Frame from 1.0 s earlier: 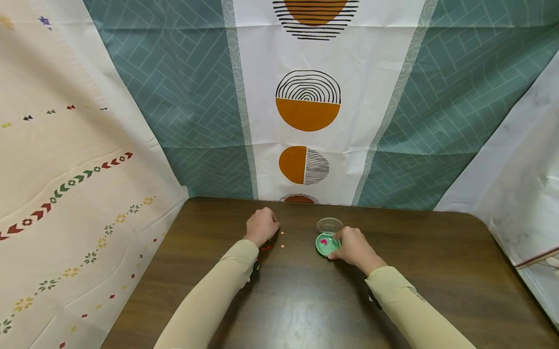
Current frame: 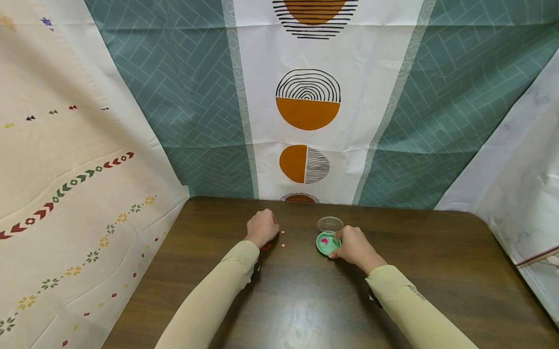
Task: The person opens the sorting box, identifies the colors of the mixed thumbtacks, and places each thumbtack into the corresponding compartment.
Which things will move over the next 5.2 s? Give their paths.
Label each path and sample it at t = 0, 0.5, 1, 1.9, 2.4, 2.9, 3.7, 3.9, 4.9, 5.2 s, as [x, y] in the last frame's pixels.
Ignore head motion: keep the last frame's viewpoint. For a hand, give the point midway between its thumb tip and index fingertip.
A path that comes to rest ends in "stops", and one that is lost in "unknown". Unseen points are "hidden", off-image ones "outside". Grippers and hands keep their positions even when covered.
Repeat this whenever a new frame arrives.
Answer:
silver thumbtack: [282, 225] [283, 224] [300, 219] [320, 232] [319, 238] [320, 238] stops
left hand: [272, 229] [277, 225] [297, 219] [317, 233] [317, 238] [318, 238] [311, 230] [296, 217] [265, 238] [265, 239]

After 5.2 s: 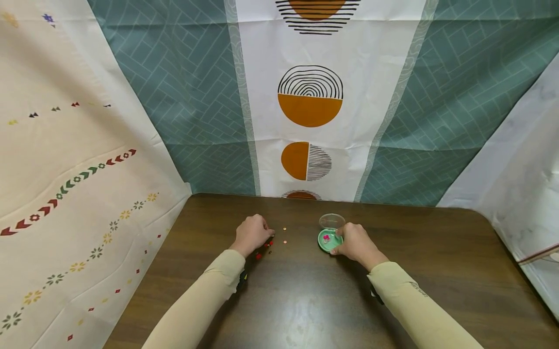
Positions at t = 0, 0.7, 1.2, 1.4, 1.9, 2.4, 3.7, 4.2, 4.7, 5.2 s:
silver thumbtack: [273, 236] [271, 235] [274, 236] [276, 236] [274, 236] [281, 228] [323, 234] [328, 242] [328, 246] [328, 246]
left hand: [267, 236] [264, 237] [266, 237] [271, 237] [268, 237] [276, 227] [320, 238] [323, 244] [320, 240] [290, 224]

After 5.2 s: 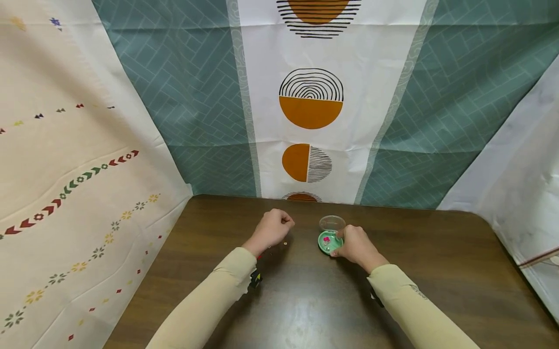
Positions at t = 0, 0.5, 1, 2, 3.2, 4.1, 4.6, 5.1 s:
silver thumbtack: [272, 243] [272, 243] [272, 243] [269, 243] [280, 232] [321, 229] [330, 238] [331, 242]
left hand: [291, 225] [260, 240] [267, 248] [264, 249] [277, 235] [319, 230] [328, 240] [330, 243]

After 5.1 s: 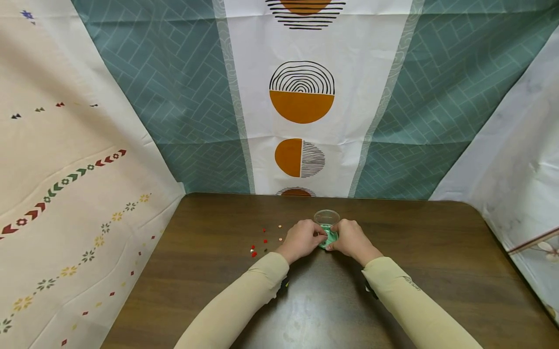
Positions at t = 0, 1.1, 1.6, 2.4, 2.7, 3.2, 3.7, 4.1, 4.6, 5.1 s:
silver thumbtack: [266, 250] [266, 250] [266, 250] [266, 250] [266, 250] [267, 250] [267, 251] [267, 249] [266, 250] [275, 237]
left hand: [325, 238] [261, 237] [262, 252] [263, 252] [263, 252] [263, 252] [265, 252] [265, 252] [264, 251] [272, 239]

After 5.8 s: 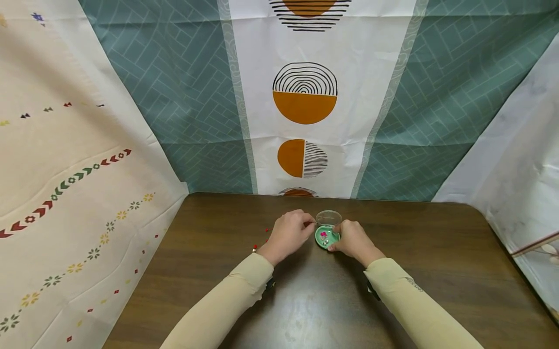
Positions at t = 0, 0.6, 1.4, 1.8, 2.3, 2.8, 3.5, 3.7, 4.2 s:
silver thumbtack: [314, 223] [326, 231] [329, 237] [328, 238] stops
left hand: [312, 225] [324, 233] [326, 240] [326, 240] [320, 233] [287, 218] [250, 246] [250, 250] [252, 252]

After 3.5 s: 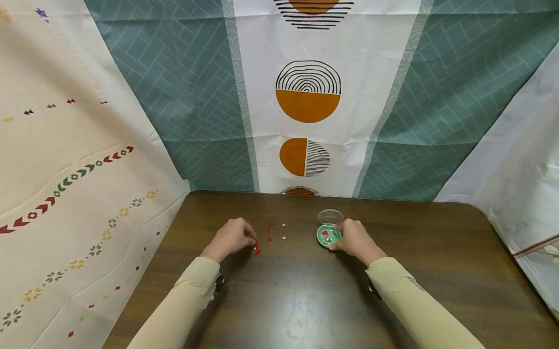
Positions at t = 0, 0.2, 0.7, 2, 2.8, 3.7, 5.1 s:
silver thumbtack: [255, 248] [255, 248] [256, 248] [250, 242] [269, 222] [297, 217] [329, 236]
left hand: [252, 244] [251, 249] [254, 250] [245, 242] [265, 224] [295, 218] [327, 236]

